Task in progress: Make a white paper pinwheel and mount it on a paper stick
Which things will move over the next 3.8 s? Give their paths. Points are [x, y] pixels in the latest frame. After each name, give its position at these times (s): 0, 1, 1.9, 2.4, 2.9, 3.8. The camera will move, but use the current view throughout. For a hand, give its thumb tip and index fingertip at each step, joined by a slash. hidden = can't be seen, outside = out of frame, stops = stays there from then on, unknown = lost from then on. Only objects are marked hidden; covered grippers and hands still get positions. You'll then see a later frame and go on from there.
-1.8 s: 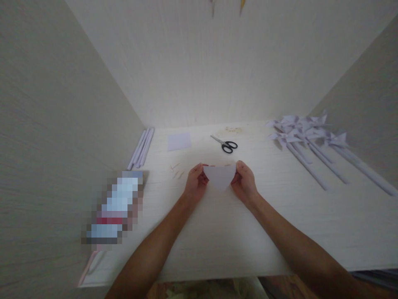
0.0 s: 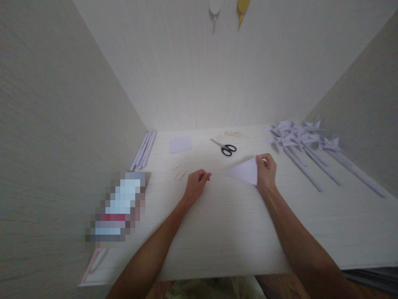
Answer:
white paper square: [246, 172] [225, 186] [231, 180] [232, 181] [235, 179] [223, 197]
left hand: [211, 173]/[208, 181] [221, 179]/[219, 186] [220, 179]/[218, 187] [220, 180]/[218, 188] [221, 180]/[220, 189] [223, 181]/[220, 189]
right hand: [256, 156]/[257, 161] [220, 175]/[225, 179] [230, 166]/[233, 170] [232, 166]/[238, 170] [247, 157]/[251, 161] [222, 171]/[226, 178]

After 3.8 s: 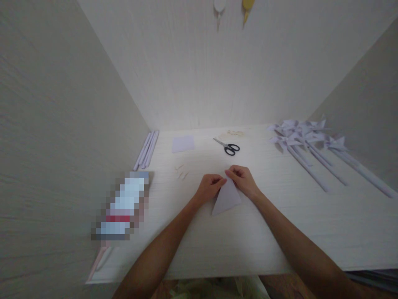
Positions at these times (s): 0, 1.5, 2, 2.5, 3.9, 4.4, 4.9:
white paper square: [227, 197] [241, 180] [240, 175] [228, 171] [222, 164] [221, 167] [223, 171]
left hand: [227, 180]/[224, 189] [227, 184]/[224, 191] [218, 172]/[218, 178] [217, 171]/[216, 177] [222, 175]/[216, 162] [214, 168]/[216, 175] [215, 167]/[216, 177]
right hand: [226, 171]/[230, 178] [245, 159]/[246, 167] [252, 156]/[253, 165] [234, 164]/[236, 169] [228, 167]/[233, 175] [225, 172]/[238, 177] [226, 172]/[225, 171]

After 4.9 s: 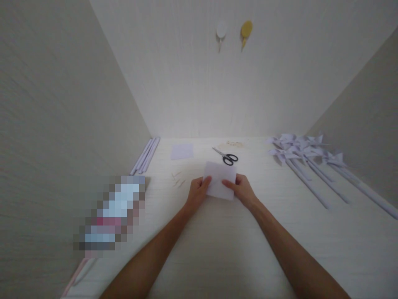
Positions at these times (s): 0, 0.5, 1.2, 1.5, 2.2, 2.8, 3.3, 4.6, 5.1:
white paper square: [220, 180] [223, 178] [219, 173] [220, 174] [223, 187] [232, 179] [241, 168] [223, 179] [223, 177]
left hand: [211, 176]/[212, 186] [214, 172]/[207, 186] [207, 169]/[203, 183] [208, 170]/[204, 184] [226, 186]/[221, 181] [226, 184]/[222, 191] [225, 180]/[226, 182] [218, 176]/[218, 180] [222, 182]/[222, 184]
right hand: [222, 181]/[222, 180] [232, 171]/[228, 172] [248, 165]/[247, 167] unknown

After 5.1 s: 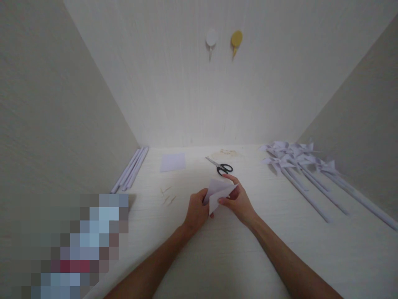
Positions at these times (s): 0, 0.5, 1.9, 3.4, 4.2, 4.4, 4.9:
white paper square: [218, 193] [220, 192] [220, 205] [223, 223] [218, 228] [219, 230] [208, 211]
left hand: [218, 199]/[218, 200] [212, 190]/[219, 199] [211, 183]/[216, 186] [215, 196]/[219, 196] [217, 196]/[220, 200] [219, 198]/[219, 201] [200, 184]/[203, 186]
right hand: [218, 201]/[225, 176] [222, 191]/[232, 172] [219, 195]/[217, 189] [219, 193]/[206, 202] [211, 223]/[204, 209] [210, 221]/[204, 202] [212, 207]/[211, 193]

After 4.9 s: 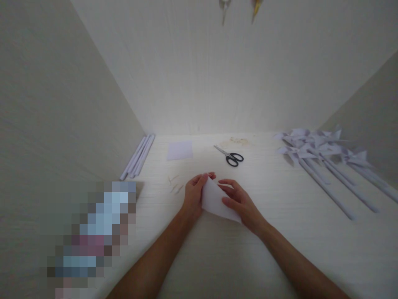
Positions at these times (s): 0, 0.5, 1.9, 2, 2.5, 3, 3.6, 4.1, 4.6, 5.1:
white paper square: [217, 201] [216, 191] [219, 188] [219, 188] [218, 190] [224, 190] [223, 188] [224, 192] [226, 188] [227, 189]
left hand: [208, 174]/[212, 175] [201, 170]/[206, 172] [207, 175]/[211, 179] [201, 173]/[209, 179] [194, 169]/[207, 182] [215, 184]/[217, 178] [215, 184]/[212, 172] [214, 181]/[213, 171] [211, 174]/[213, 174] [219, 182]/[212, 171]
right hand: [222, 198]/[220, 183] [221, 197]/[222, 178] [228, 183]/[227, 183] [227, 185]/[227, 182] [231, 183]/[225, 181] [242, 173]/[228, 179] [232, 179]/[227, 175] [233, 180]/[232, 180] [236, 179]/[235, 178] [233, 180]/[235, 177]

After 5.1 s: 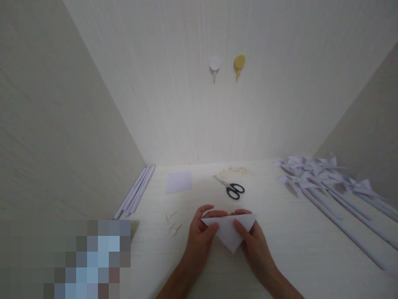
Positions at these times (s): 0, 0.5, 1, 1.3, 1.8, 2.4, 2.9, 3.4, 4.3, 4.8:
white paper square: [230, 230] [231, 229] [229, 233] [234, 231] [234, 226] [235, 226] [240, 223] stops
left hand: [220, 223]/[213, 209] [221, 223]/[213, 205] [211, 210]/[220, 210] [218, 214]/[226, 213] [220, 215]/[227, 214] [224, 220]/[229, 215] [217, 214]/[223, 212] [216, 214]/[223, 213] [203, 209]/[220, 209] [215, 214]/[222, 211]
right hand: [236, 219]/[237, 214] [233, 220]/[237, 216] [229, 222]/[234, 220] [236, 217]/[236, 217] [228, 227]/[232, 217] [230, 225]/[234, 218] [234, 220]/[239, 218] stops

